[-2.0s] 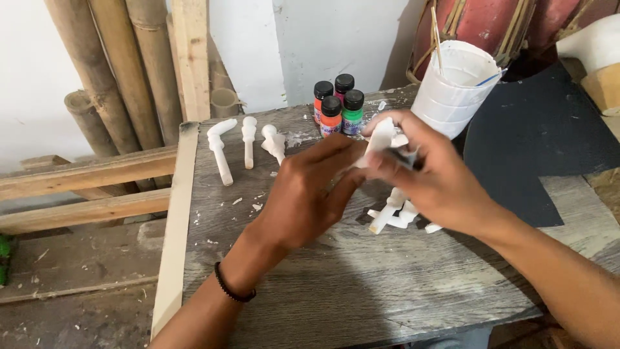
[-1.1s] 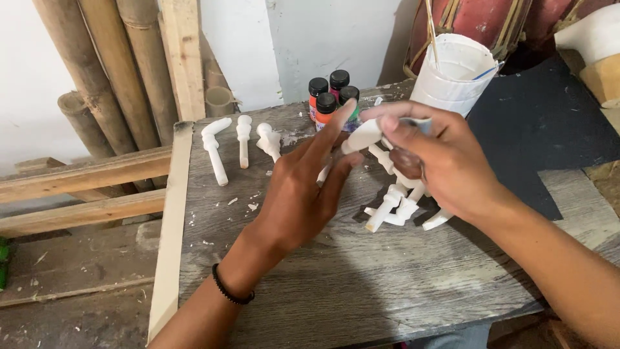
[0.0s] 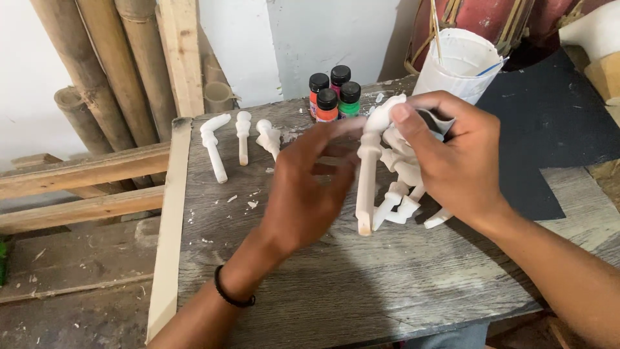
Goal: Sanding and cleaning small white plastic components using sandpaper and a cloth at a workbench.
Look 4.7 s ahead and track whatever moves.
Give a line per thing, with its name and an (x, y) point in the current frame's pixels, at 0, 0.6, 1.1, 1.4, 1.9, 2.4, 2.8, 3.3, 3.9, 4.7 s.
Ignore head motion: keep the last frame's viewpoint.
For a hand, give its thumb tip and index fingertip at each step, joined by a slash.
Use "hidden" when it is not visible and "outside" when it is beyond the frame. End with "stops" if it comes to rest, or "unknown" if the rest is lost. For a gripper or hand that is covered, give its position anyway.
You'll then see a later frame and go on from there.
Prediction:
white hand-shaped component with long stem: (369, 155) (335, 147) (346, 152) (345, 149) (350, 153) (346, 153) (350, 152) (354, 159) (356, 160) (335, 145)
small folded gray sandpaper piece: (434, 122) (413, 139) (412, 138) (410, 145) (414, 138) (414, 138) (408, 147) (414, 140) (420, 131) (409, 139)
left hand: (358, 157)/(364, 119) (365, 152)/(353, 140) (367, 167)/(361, 147) (368, 161)/(355, 170) (365, 163)/(359, 144) (367, 166)/(356, 145) (368, 165)/(358, 144) (369, 169)/(361, 150) (370, 175)/(365, 156) (358, 154)/(344, 140)
right hand: (398, 108)/(397, 120) (383, 138)/(380, 98) (385, 138)/(378, 116) (382, 143)/(373, 120) (388, 129)/(377, 122) (394, 127)/(373, 123) (375, 141)/(373, 111) (393, 129)/(383, 121) (423, 98)/(387, 135) (373, 140)/(380, 135)

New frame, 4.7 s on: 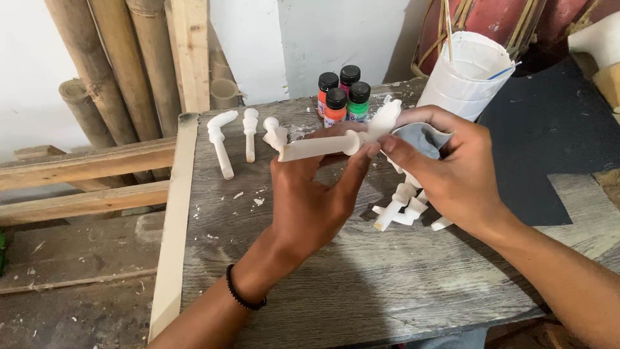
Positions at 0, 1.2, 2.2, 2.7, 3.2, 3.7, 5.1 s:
white hand-shaped component with long stem: (348, 143) (375, 168) (371, 188) (376, 201) (379, 206) (375, 200) (340, 120)
small folded gray sandpaper piece: (421, 140) (423, 138) (414, 152) (426, 150) (430, 146) (430, 145) (396, 169)
left hand: (372, 153)/(358, 138) (363, 169)/(375, 148) (379, 177)/(376, 167) (369, 170)/(370, 185) (370, 169)/(373, 185) (370, 171)/(372, 174) (359, 143)/(363, 135)
right hand: (386, 140)/(392, 135) (391, 132)/(381, 126) (378, 145)/(380, 134) (394, 146)/(393, 136) (401, 135)/(395, 141) (400, 130)/(388, 146) (364, 167)/(378, 169)

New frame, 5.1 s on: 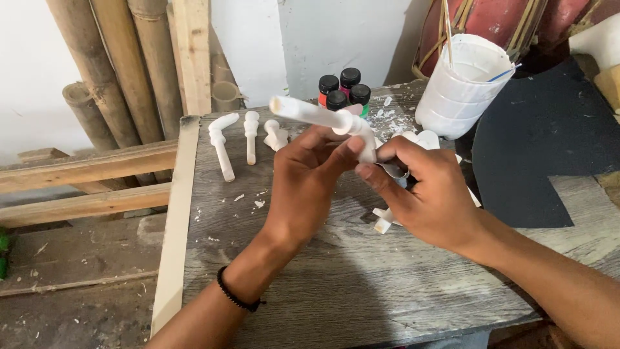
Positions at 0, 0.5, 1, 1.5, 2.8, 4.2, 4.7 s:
white hand-shaped component with long stem: (339, 121) (359, 128) (360, 128) (363, 127) (364, 123) stops
small folded gray sandpaper piece: (395, 171) (420, 152) (412, 164) (402, 170) (397, 171) (408, 163) (408, 165)
left hand: (358, 144)/(362, 136) (368, 154)/(385, 150) (369, 154)/(387, 146) (366, 153)/(382, 137) (360, 149)/(377, 145) (364, 150)/(380, 138) (364, 149)/(383, 140)
right hand: (363, 168)/(377, 170) (392, 147)/(403, 146) (379, 162)/(391, 158) (372, 167)/(388, 165) (367, 169)/(385, 166) (373, 158)/(389, 158) (374, 163)/(385, 159)

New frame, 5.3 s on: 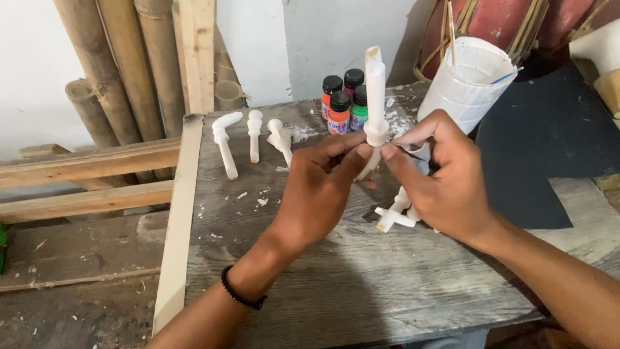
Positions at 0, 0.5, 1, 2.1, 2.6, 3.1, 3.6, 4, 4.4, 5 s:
white hand-shaped component with long stem: (376, 124) (376, 123) (373, 121) (377, 123) (372, 123) (380, 130) (391, 175) (363, 175) (372, 181) (377, 184)
small folded gray sandpaper piece: (417, 157) (417, 160) (437, 129) (425, 137) (410, 153) (420, 141) (410, 142) (407, 150) (412, 154) (413, 148)
left hand: (370, 148)/(384, 132) (371, 149)/(388, 137) (369, 147)/(383, 136) (377, 153)/(380, 145) (368, 151)/(375, 143) (375, 157)/(389, 143) (375, 155)/(378, 136) (368, 145)/(378, 126) (375, 148)/(391, 144) (379, 151)/(393, 139)
right hand: (388, 146)/(405, 150) (384, 152)/(405, 153) (404, 123)/(421, 126) (402, 132)/(406, 135) (396, 142)/(403, 143) (400, 139)/(402, 143) (402, 130)/(398, 129) (388, 151)/(393, 147) (391, 152)/(404, 151) (388, 144)/(403, 153)

